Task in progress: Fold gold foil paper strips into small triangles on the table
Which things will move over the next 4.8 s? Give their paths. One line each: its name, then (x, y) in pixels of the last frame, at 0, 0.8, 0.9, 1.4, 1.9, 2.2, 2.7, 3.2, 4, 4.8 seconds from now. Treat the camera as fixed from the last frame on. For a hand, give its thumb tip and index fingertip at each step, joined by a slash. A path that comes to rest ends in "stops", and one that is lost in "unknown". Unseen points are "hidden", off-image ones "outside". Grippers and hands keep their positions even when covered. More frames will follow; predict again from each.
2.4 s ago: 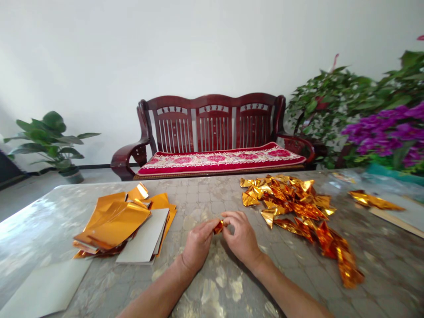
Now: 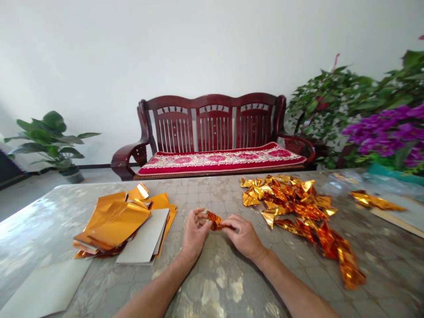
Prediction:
folded gold foil triangle: (215, 221) (215, 224) (215, 224) (216, 226) (217, 225) (217, 226) (219, 226) stops
left hand: (211, 221)/(204, 211) (208, 221)/(210, 212) (208, 222)/(211, 213) (207, 222)/(214, 217) (209, 221)/(213, 220) (210, 221)/(214, 222) (211, 225)/(218, 226) (214, 227)/(219, 229) (215, 229)/(220, 232) (215, 231)/(220, 235)

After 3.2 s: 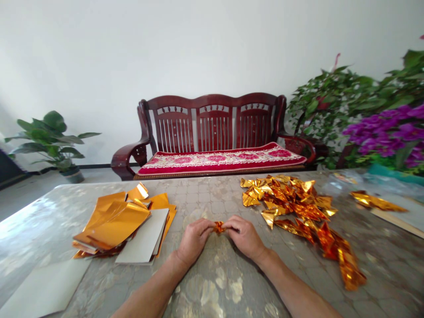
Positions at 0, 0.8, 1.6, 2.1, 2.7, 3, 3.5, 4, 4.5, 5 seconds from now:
left hand: (213, 228)/(218, 229) (215, 229)/(219, 232) (214, 231)/(219, 235) (215, 232)/(220, 236) (215, 231)/(220, 235) (214, 229)/(219, 232) (212, 227)/(217, 228) (209, 226)/(211, 215) (213, 228)/(212, 212) (211, 223)/(216, 222)

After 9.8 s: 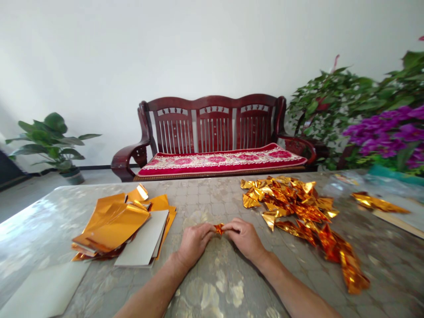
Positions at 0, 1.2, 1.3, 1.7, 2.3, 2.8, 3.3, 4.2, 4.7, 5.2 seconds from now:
folded gold foil triangle: (219, 229) (221, 239) (221, 239) (219, 230) (220, 227) (220, 228) (219, 228) (245, 201) (250, 201) (250, 201)
left hand: (213, 232)/(217, 234) (215, 242)/(219, 249) (216, 243)/(219, 250) (212, 232)/(217, 235) (210, 228)/(213, 229) (209, 229)/(216, 232) (207, 230)/(214, 230) (208, 225)/(208, 208) (208, 226)/(213, 216) (206, 220)/(211, 212)
right hand: (227, 231)/(219, 229) (229, 239)/(220, 241) (229, 239)/(220, 241) (226, 231)/(220, 232) (228, 230)/(222, 227) (228, 230)/(222, 228) (227, 230)/(223, 230) (254, 206)/(251, 200) (278, 203)/(276, 194) (237, 224)/(229, 225)

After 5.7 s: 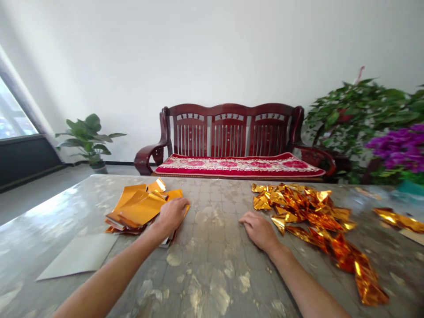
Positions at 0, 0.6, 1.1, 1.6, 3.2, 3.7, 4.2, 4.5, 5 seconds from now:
small gold foil sheet: (143, 207) (148, 206) (156, 204) (218, 224) (218, 218) (218, 218) (218, 218) (218, 218) (231, 209)
left hand: (184, 206)/(190, 205) (151, 209)/(146, 208) (154, 203)/(154, 208) (223, 225)/(223, 231) (213, 226)/(213, 231) (212, 226)/(213, 231) (212, 227)/(213, 230) stops
right hand: (246, 222)/(239, 223) (247, 222)/(239, 223) (247, 222)/(238, 224) (243, 231)/(232, 217) (233, 225)/(234, 226) stops

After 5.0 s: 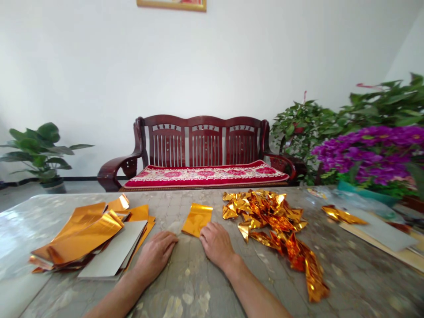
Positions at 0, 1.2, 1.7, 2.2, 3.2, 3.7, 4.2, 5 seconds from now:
folded gold foil triangle: (229, 212) (229, 212) (237, 203) (239, 204) (222, 209) (221, 211) (217, 214) (215, 216)
right hand: (202, 236)/(203, 237) (234, 219)/(226, 220) (240, 215)/(233, 219) (241, 215)/(234, 218) (230, 209)/(229, 209) (229, 209)/(228, 209) (219, 214)/(216, 217) (220, 215)/(217, 213)

